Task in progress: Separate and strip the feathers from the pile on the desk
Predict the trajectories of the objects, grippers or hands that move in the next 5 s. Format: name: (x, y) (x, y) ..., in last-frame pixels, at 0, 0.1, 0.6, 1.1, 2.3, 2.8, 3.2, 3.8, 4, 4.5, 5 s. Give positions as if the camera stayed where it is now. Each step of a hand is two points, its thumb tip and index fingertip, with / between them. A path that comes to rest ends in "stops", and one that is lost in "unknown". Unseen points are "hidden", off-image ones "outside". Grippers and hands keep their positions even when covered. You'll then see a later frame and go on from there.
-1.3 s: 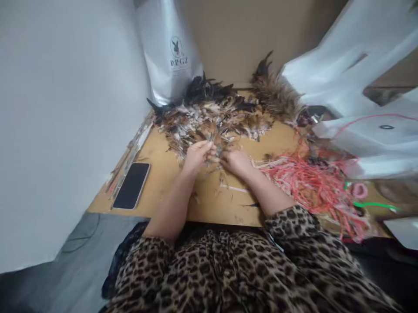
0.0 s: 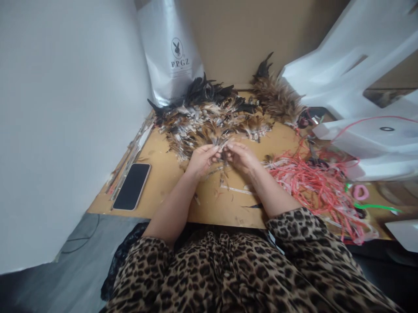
right hand: (229, 146)/(227, 147) (229, 145)/(226, 146) (228, 146)/(234, 152) (226, 147)/(228, 152) (229, 148)/(229, 150) (226, 159)/(225, 160) (231, 148)/(232, 149) (226, 148)/(226, 151) stops

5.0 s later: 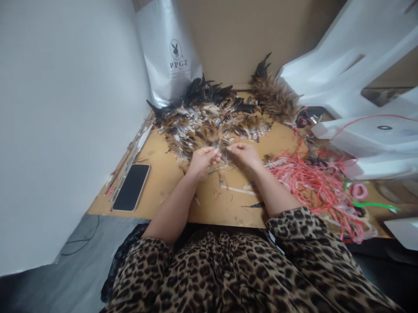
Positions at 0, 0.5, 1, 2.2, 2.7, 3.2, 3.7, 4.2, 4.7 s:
right hand: (227, 148)/(228, 151) (229, 159)/(231, 163) (228, 148)/(229, 149) (224, 150)/(225, 150) (223, 150)/(226, 152) (225, 149)/(226, 151) (229, 144)/(232, 147) (230, 145)/(231, 147) (225, 148)/(227, 152)

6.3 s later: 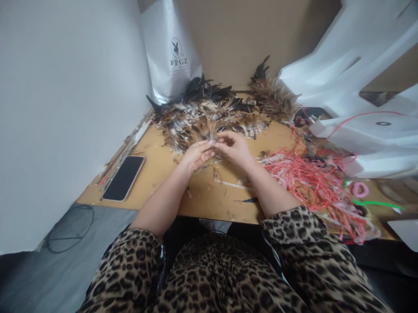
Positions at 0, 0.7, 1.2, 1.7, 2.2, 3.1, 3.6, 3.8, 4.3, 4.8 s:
bunch of brown feathers: (210, 132) (208, 131) (201, 129) (203, 128) (209, 131) (207, 131) (198, 127) (199, 127) (201, 129) (205, 132)
left hand: (213, 143)/(215, 143) (211, 141)/(212, 141) (202, 135)/(203, 135) (205, 137)/(206, 136) (213, 144)/(215, 143) (216, 144)/(216, 145) (203, 135)/(203, 138) (204, 136)/(204, 138) (207, 137)/(207, 140) (214, 143)/(213, 145)
right hand: (215, 145)/(216, 136) (218, 143)/(219, 133) (218, 155)/(218, 156) (218, 142)/(222, 145) (216, 139)/(220, 141) (215, 139)/(219, 141) (217, 142)/(218, 145) (213, 148)/(215, 148) (218, 139)/(222, 140) (216, 139)/(219, 141)

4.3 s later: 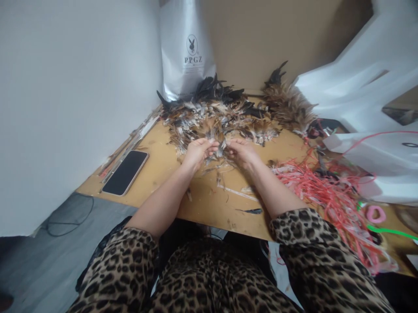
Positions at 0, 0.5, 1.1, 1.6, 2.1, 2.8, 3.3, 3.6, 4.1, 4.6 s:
left hand: (215, 140)/(215, 143) (221, 146)/(220, 148) (223, 148)/(222, 149) (223, 148)/(222, 150) (224, 149)/(223, 150) (220, 143)/(220, 146) (208, 139)/(207, 140) (208, 136)/(208, 138) (217, 143)/(218, 143) (220, 146)/(221, 147)
right hand: (226, 143)/(230, 144) (223, 143)/(226, 144) (223, 144)/(225, 147) (222, 143)/(224, 145) (222, 144)/(225, 146) (225, 140)/(226, 142) (220, 148)/(222, 150) (219, 150)/(221, 152) (227, 143)/(231, 142) (225, 143)/(228, 142)

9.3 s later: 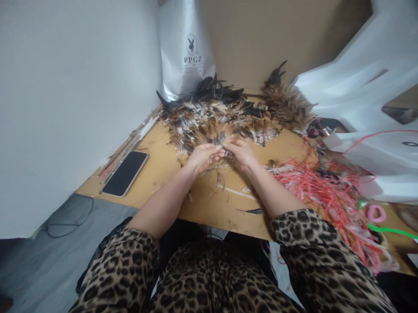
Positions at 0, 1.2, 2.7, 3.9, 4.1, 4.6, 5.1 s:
bunch of brown feathers: (214, 135) (214, 135) (218, 133) (206, 129) (206, 129) (214, 133) (215, 134)
left hand: (222, 148)/(223, 149) (220, 147)/(220, 149) (222, 149)/(222, 153) (209, 137)/(211, 139) (209, 137)/(210, 140) (220, 146)/(222, 148) (222, 147)/(220, 151)
right hand: (223, 144)/(226, 145) (223, 145)/(225, 141) (222, 145)/(224, 147) (219, 153)/(219, 154) (220, 148)/(222, 149) (223, 143)/(226, 145) (222, 144)/(224, 146)

